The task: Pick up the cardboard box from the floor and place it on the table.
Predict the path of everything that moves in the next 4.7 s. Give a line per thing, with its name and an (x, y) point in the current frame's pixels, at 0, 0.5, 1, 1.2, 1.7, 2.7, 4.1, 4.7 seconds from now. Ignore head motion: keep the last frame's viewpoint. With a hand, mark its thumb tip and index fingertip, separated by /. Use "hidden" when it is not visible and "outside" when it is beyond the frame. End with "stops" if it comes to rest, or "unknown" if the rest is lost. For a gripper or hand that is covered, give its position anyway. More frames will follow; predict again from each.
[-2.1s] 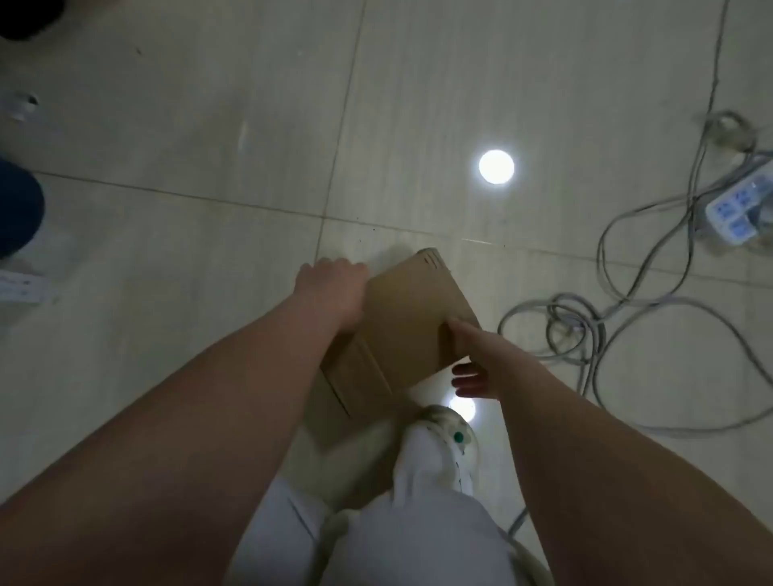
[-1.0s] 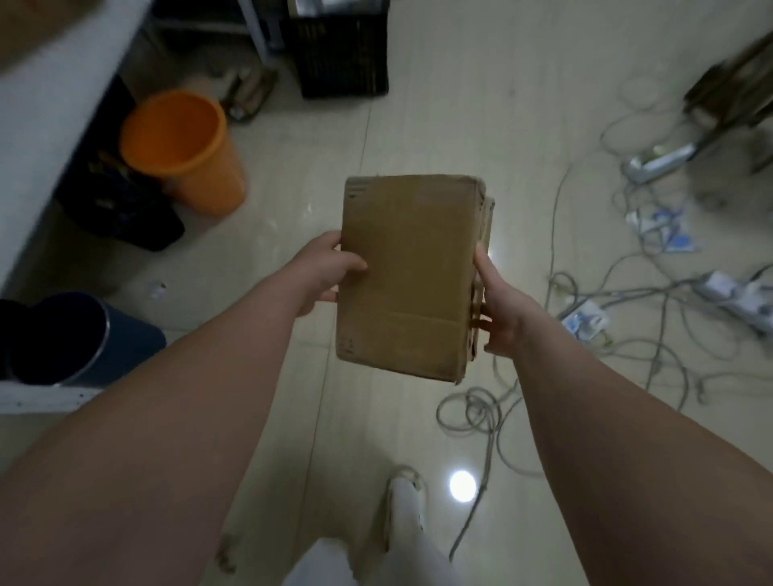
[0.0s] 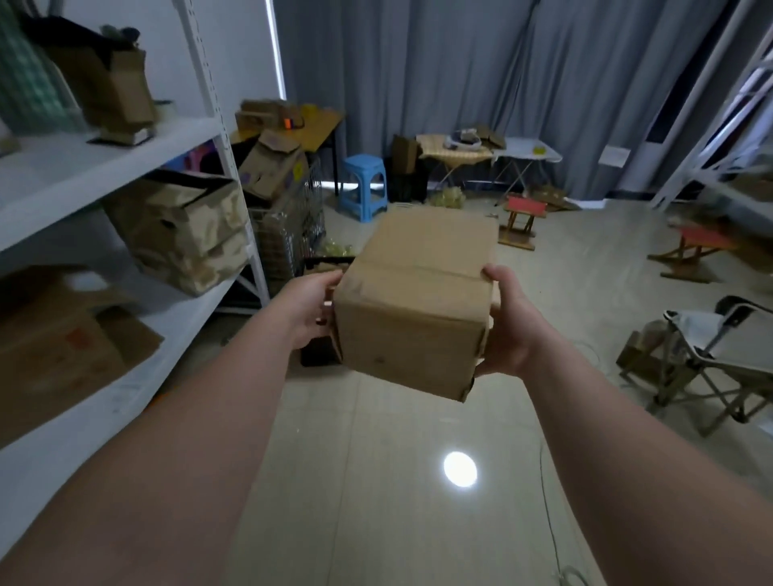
brown cardboard box: (417, 300) (419, 192) (482, 150) (479, 137) (458, 136) (438, 115) (355, 79) (323, 76)
left hand: (345, 272)/(358, 279) (373, 172)/(385, 190) (425, 138)/(429, 140) (433, 117)/(437, 118) (439, 116)/(440, 116) (418, 95)/(417, 93) (351, 69)/(350, 74) (315, 68)/(315, 72)
right hand: (479, 265)/(455, 303) (469, 164)/(433, 204) (502, 141)/(493, 154) (512, 142)/(505, 156) (469, 113)/(475, 125) (454, 95)/(452, 99) (362, 68)/(360, 75) (334, 74)/(333, 83)

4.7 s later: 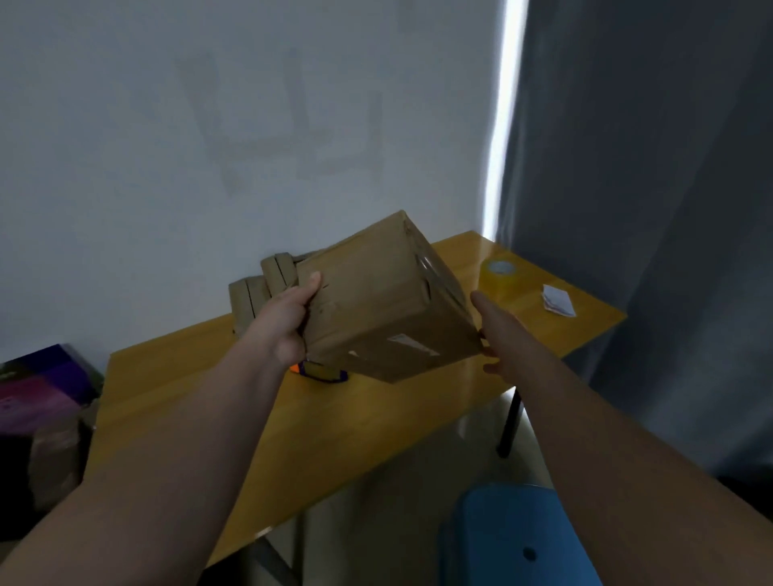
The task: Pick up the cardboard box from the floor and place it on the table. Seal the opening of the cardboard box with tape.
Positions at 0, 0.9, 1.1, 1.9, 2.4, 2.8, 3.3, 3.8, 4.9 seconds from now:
brown cardboard box: (386, 300) (354, 271) (331, 277) (289, 354) (277, 388) (275, 384) (298, 381) (371, 341) (372, 355)
orange and blue tape dispenser: (319, 371) (319, 371) (319, 371) (319, 371) (319, 371) (319, 371) (373, 351) (387, 264) (373, 300)
left hand: (322, 274)/(336, 286) (294, 265)/(297, 267) (258, 257)/(266, 272) (222, 335)/(227, 321) (250, 362)/(244, 342) (253, 402)/(250, 343) (281, 399)/(278, 336) (367, 352)/(351, 304) (369, 360)/(339, 315)
right hand: (474, 290)/(481, 309) (408, 224)/(420, 257) (383, 222)/(388, 249) (343, 308)/(338, 330) (315, 337)/(317, 349) (336, 352)/(330, 361) (371, 341)/(375, 347) (392, 240)/(397, 259) (379, 272)/(387, 296)

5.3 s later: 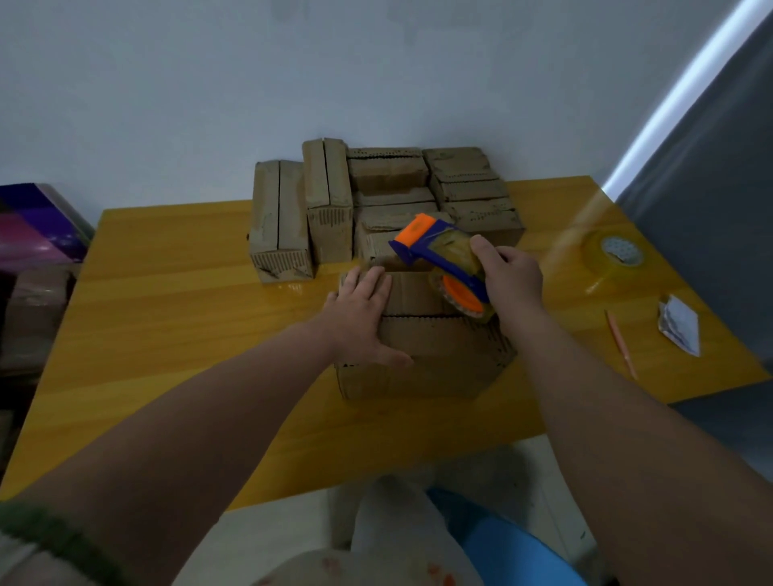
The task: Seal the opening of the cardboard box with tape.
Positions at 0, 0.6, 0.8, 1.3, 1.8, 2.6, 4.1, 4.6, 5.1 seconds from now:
brown cardboard box: (420, 338) (421, 336) (427, 327) (468, 287) (478, 308) (497, 332) (499, 336) (515, 346) (521, 350)
orange and blue tape dispenser: (446, 263) (457, 272) (458, 259) (519, 212) (507, 257) (565, 302) (567, 314) stops
left hand: (410, 358)/(391, 270) (403, 358)/(389, 269) (414, 351)/(396, 262) (469, 303)/(434, 233) (477, 314)/(451, 249) (432, 246)/(434, 258) (411, 309)/(415, 318) (452, 308)/(457, 304) (500, 353)/(479, 271)
right hand: (477, 233)/(471, 268) (474, 226)/(471, 256) (463, 218)/(466, 244) (480, 185)/(473, 200) (501, 200)/(487, 206) (537, 272)/(526, 244) (530, 273)/(526, 246) (528, 270)/(524, 234) (528, 272)/(524, 233)

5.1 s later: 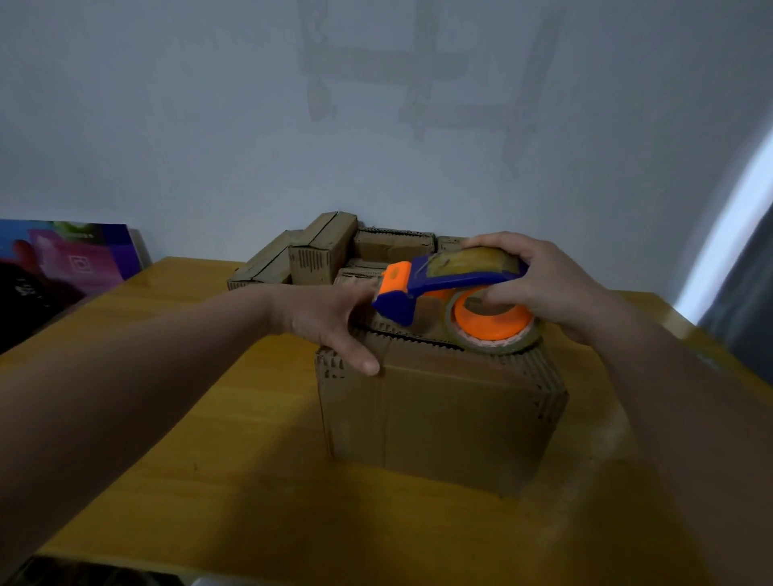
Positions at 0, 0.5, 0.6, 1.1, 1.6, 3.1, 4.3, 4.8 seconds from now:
brown cardboard box: (438, 396) (411, 392) (411, 394) (414, 388) (365, 386) (334, 377) (318, 387) (315, 387)
orange and blue tape dispenser: (463, 296) (433, 291) (437, 294) (527, 306) (471, 300) (539, 353) (515, 339) (515, 349)
left hand: (387, 377)/(415, 299) (356, 368)/(394, 296) (354, 370)/(392, 296) (365, 367)/(400, 297) (365, 375)/(416, 312) (391, 386)/(407, 303) (359, 367)/(327, 298) (397, 380)/(374, 312)
right hand: (470, 299)/(456, 242) (438, 256)/(430, 247) (430, 250)/(430, 256) (517, 254)/(508, 268) (476, 250)/(468, 261) (522, 315)/(523, 329) (485, 297)/(507, 307) (485, 304)/(504, 315)

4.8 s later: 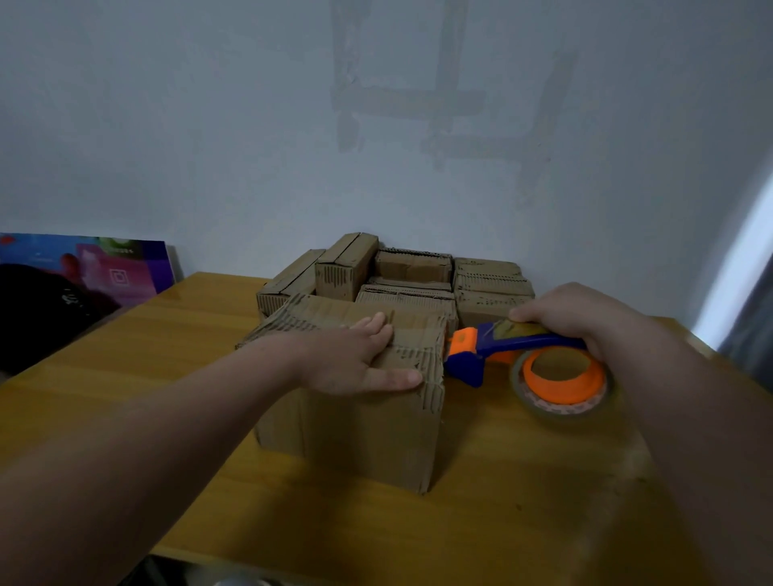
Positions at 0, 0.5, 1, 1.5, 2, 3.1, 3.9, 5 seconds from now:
brown cardboard box: (344, 387) (339, 387) (324, 382) (326, 384) (326, 381) (338, 381) (340, 396) (340, 411)
orange and blue tape dispenser: (531, 361) (519, 375) (479, 381) (520, 372) (533, 395) (482, 401) (492, 376) (473, 392)
left hand: (421, 382)/(397, 322) (448, 387)/(430, 318) (399, 397)/(413, 309) (398, 399)/(410, 313) (397, 402)/(410, 313) (388, 408)/(422, 322) (377, 403)/(396, 343) (355, 436)/(397, 375)
right hand: (503, 317)/(521, 328) (500, 326)/(512, 341) (465, 337)/(472, 353) (507, 322)/(510, 346) (501, 345)/(520, 367) (460, 364)/(469, 377) (478, 333)/(498, 349) (477, 338)/(490, 361)

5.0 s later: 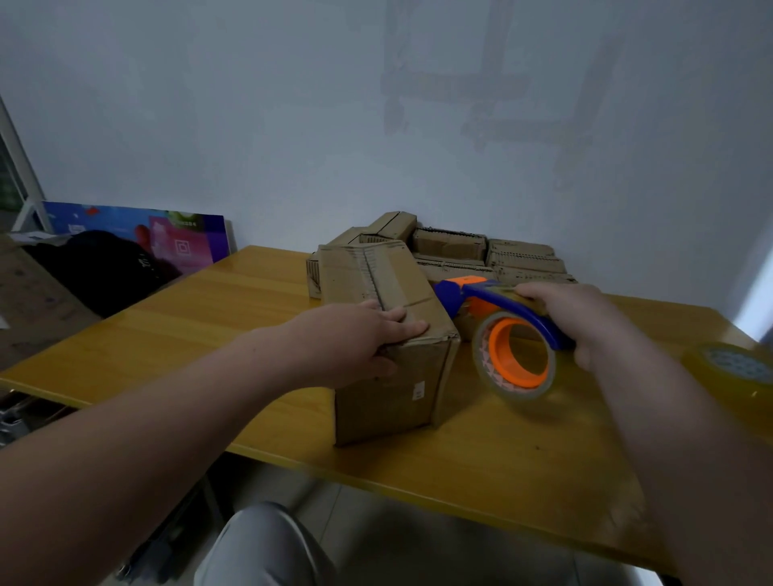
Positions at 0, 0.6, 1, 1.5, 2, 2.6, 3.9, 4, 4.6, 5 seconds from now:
brown cardboard box: (386, 338) (403, 358) (456, 347) (445, 343) stops
orange and blue tape dispenser: (501, 331) (556, 357) (600, 339) (543, 285) (533, 253) (517, 268) (584, 339) (585, 342) (577, 347) (607, 352)
left hand: (399, 357)/(435, 313) (391, 373)/(423, 322) (451, 365)/(465, 297) (435, 360)/(453, 291) (449, 228)/(456, 265) (432, 251)/(440, 259) (381, 312)/(375, 332) (382, 316)/(378, 335) (453, 344)/(464, 278) (457, 371)/(484, 308)
right hand: (508, 285)/(518, 305) (550, 310)/(559, 332) (589, 284)/(611, 312) (555, 299)/(557, 240) (554, 269)/(532, 203) (521, 275)/(508, 215) (606, 358)/(552, 288) (606, 364)/(552, 291) (588, 363)/(559, 289) (636, 376)/(589, 298)

